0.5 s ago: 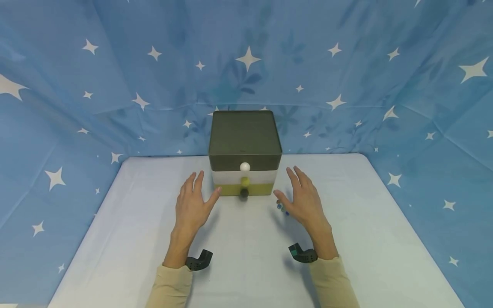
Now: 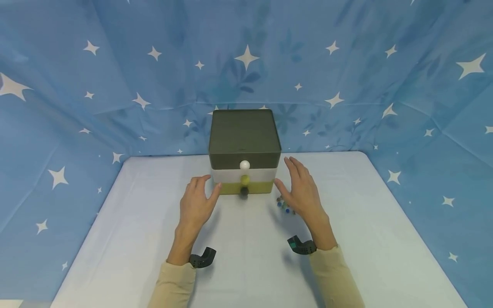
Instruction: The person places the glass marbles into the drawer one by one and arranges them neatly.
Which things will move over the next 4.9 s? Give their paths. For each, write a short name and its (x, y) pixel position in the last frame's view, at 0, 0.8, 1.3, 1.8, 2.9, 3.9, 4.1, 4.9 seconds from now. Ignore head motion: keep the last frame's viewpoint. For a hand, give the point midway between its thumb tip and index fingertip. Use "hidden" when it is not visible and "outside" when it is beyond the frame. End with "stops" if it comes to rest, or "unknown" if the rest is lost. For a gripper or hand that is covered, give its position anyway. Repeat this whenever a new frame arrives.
left hand: (218, 181) (229, 176) (237, 175) (244, 172) (249, 170) (249, 171) (249, 172) (250, 176)
right hand: (285, 170) (284, 159) (283, 156) stops

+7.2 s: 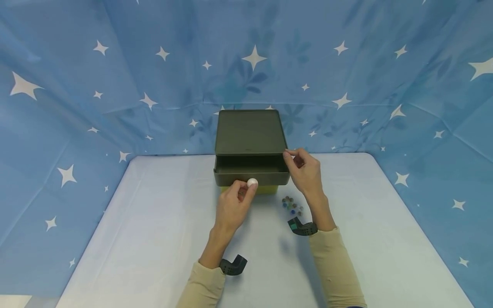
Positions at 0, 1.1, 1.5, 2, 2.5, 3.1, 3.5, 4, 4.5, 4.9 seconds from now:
left hand: (256, 188) (219, 173) stops
right hand: (289, 154) (299, 155) (306, 165) (306, 173) (298, 182) (293, 192) (292, 195) stops

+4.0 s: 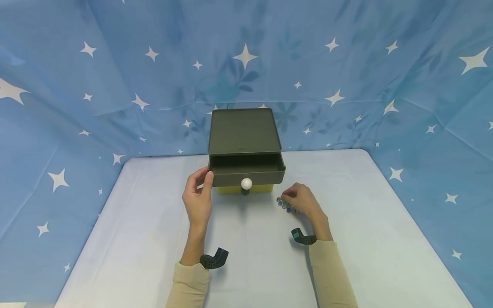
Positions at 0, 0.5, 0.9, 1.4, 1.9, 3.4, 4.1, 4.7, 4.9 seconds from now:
amber glass marble: (283, 197) (282, 196) (283, 195) (286, 189) (288, 185) (292, 171) (287, 166) (281, 168) (281, 168)
right hand: (287, 197) (288, 197) (289, 195) (291, 190) (293, 185) (298, 173) (294, 168) (287, 169) (287, 169)

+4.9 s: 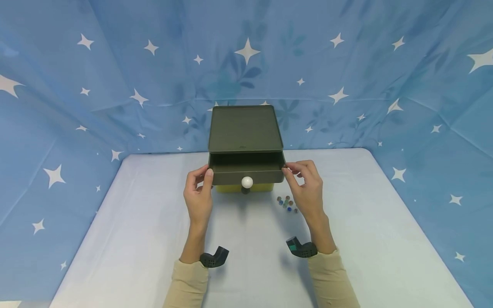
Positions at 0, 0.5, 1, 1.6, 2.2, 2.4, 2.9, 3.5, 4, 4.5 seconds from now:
right hand: (289, 168) (290, 168) (291, 169) (299, 165) (297, 170) (294, 172) (291, 177) (287, 184) (284, 188) (284, 193)

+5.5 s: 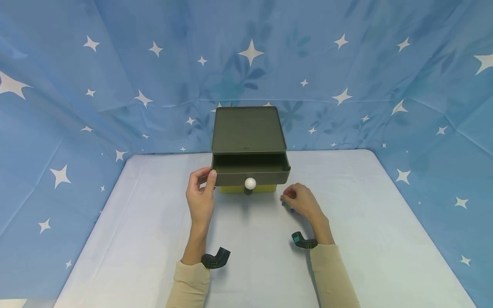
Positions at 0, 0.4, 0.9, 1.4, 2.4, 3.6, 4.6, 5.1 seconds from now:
dark olive glass marble: (282, 199) (282, 199) (282, 200) (282, 200) (282, 194) (284, 186) (288, 180) (290, 177)
right hand: (288, 197) (288, 199) (286, 200) (287, 200) (289, 195) (290, 188) (294, 182) (296, 179)

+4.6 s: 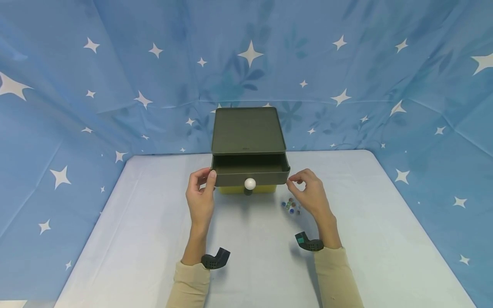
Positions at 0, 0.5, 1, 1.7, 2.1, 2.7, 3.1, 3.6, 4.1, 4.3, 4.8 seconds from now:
dark olive glass marble: (288, 181) (290, 178) (293, 173) (298, 168) (295, 166) (287, 169) hidden hidden hidden hidden hidden
right hand: (293, 182) (296, 179) (300, 175) (304, 170) (301, 169) (293, 170) (293, 171) (298, 169) stops

